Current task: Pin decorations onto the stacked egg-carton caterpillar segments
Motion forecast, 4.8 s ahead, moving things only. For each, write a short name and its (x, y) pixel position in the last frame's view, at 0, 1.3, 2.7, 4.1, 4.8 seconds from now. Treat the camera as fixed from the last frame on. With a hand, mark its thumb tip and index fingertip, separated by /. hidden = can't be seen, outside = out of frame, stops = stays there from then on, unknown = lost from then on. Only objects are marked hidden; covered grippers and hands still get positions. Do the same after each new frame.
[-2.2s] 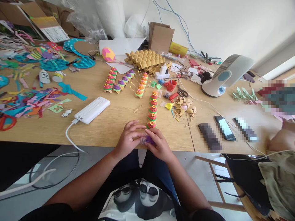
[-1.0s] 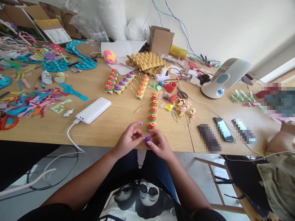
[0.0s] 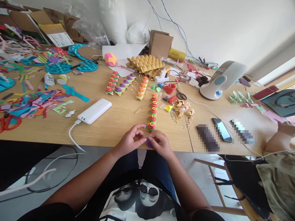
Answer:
small bag of purple clay: (149, 143) (149, 145) (176, 126) (180, 129) (180, 129)
tiny purple clay ball: (145, 127) (144, 131) (144, 128) (151, 105) (151, 105)
left hand: (145, 139)/(145, 127) (145, 139)/(144, 132) (142, 132)/(145, 129) (137, 96)/(151, 107) (138, 97)/(151, 106)
right hand: (149, 138)/(149, 140) (148, 139)/(149, 141) (177, 121)/(176, 117) (152, 107)/(151, 105) (153, 105)/(151, 104)

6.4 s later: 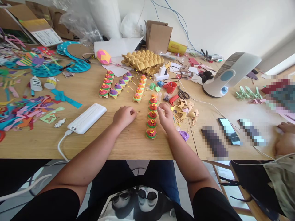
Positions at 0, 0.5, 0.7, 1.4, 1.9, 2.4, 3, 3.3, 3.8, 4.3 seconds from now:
wooden toothpick: (138, 111) (138, 111) (138, 111) (137, 111) (139, 110) (146, 115) (142, 109) (144, 115) (143, 116) (142, 117)
left hand: (135, 113)/(134, 114) (134, 111)/(134, 112) (136, 110)/(136, 110) (136, 110)/(135, 111) (141, 110)/(139, 110) (148, 116)/(146, 117) (144, 110)/(143, 112) (149, 116)/(149, 113) (148, 116)/(148, 114) (147, 116)/(147, 115)
right hand: (158, 107)/(159, 112) (157, 107)/(157, 113) (159, 106)/(158, 115) (159, 105)/(158, 114) (158, 105)/(157, 112) (149, 111)/(149, 112) (151, 110)/(149, 115) (148, 114)/(147, 118) stops

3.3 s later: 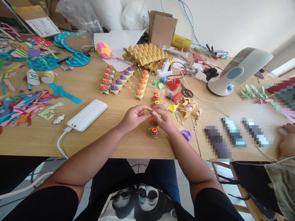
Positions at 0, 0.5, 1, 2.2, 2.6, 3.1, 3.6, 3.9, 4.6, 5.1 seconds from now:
left hand: (152, 114)/(151, 111) (151, 114)/(151, 112) (150, 114)/(150, 113) (149, 112)/(150, 111) (151, 115)/(150, 114) (151, 117)/(150, 110) (145, 109)/(147, 111) (148, 110)/(148, 113) (151, 114)/(149, 115) (151, 113)/(149, 115)
right hand: (151, 112)/(149, 117) (153, 112)/(153, 115) (151, 113)/(152, 116) (156, 108)/(156, 110) (152, 112)/(152, 115) (151, 114)/(154, 115) (157, 108)/(157, 107) (156, 107)/(156, 110) (154, 109)/(153, 112) (155, 109)/(151, 112)

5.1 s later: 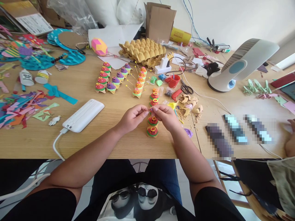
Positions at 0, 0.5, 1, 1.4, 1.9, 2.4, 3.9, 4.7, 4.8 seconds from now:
tiny purple clay ball: hidden hidden hidden hidden hidden hidden (150, 111) (152, 108) (155, 108)

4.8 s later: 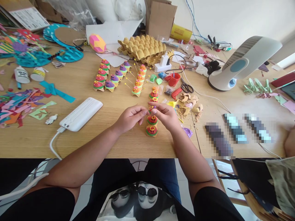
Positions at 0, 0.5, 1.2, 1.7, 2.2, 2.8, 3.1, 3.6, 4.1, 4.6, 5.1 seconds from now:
red and green egg-carton caterpillar with yellow rings: (153, 115) (153, 115) (153, 115) (153, 115) (148, 116) (147, 120) (147, 120) (146, 121) stops
tiny purple clay ball: (155, 107) (156, 104) hidden hidden hidden (163, 100) (164, 99) (163, 100) (162, 98) hidden hidden
wooden toothpick: (150, 109) (152, 106) (163, 101) hidden hidden (161, 104) (160, 104) (159, 103) (159, 103) (157, 101) (156, 102)
left hand: (147, 111)/(148, 116) (145, 108)/(148, 111) (136, 100)/(136, 100) (144, 105)/(144, 104) (143, 106)/(143, 105) (142, 110)/(142, 110) (141, 111)/(144, 105) (143, 113)/(149, 104) (144, 114)/(148, 105) stops
right hand: (150, 110)/(146, 105) (155, 104)/(156, 106) (166, 96)/(167, 100) (166, 99)/(168, 102) (161, 102)/(164, 104) (160, 99)/(162, 102) (159, 100)/(160, 103) (156, 100)/(158, 103) (158, 101)/(159, 104) (159, 99)/(159, 100) (157, 100)/(157, 100)

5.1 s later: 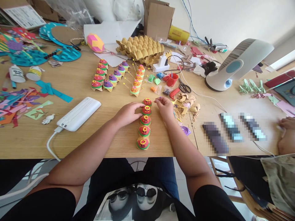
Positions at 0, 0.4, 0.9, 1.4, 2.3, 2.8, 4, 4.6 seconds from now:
left hand: (142, 114)/(146, 106) (143, 114)/(146, 106) (143, 114)/(146, 106) (141, 115)/(141, 103) (141, 116)/(142, 105) (142, 115)/(143, 105) (141, 115)/(142, 105) (138, 111)/(138, 102)

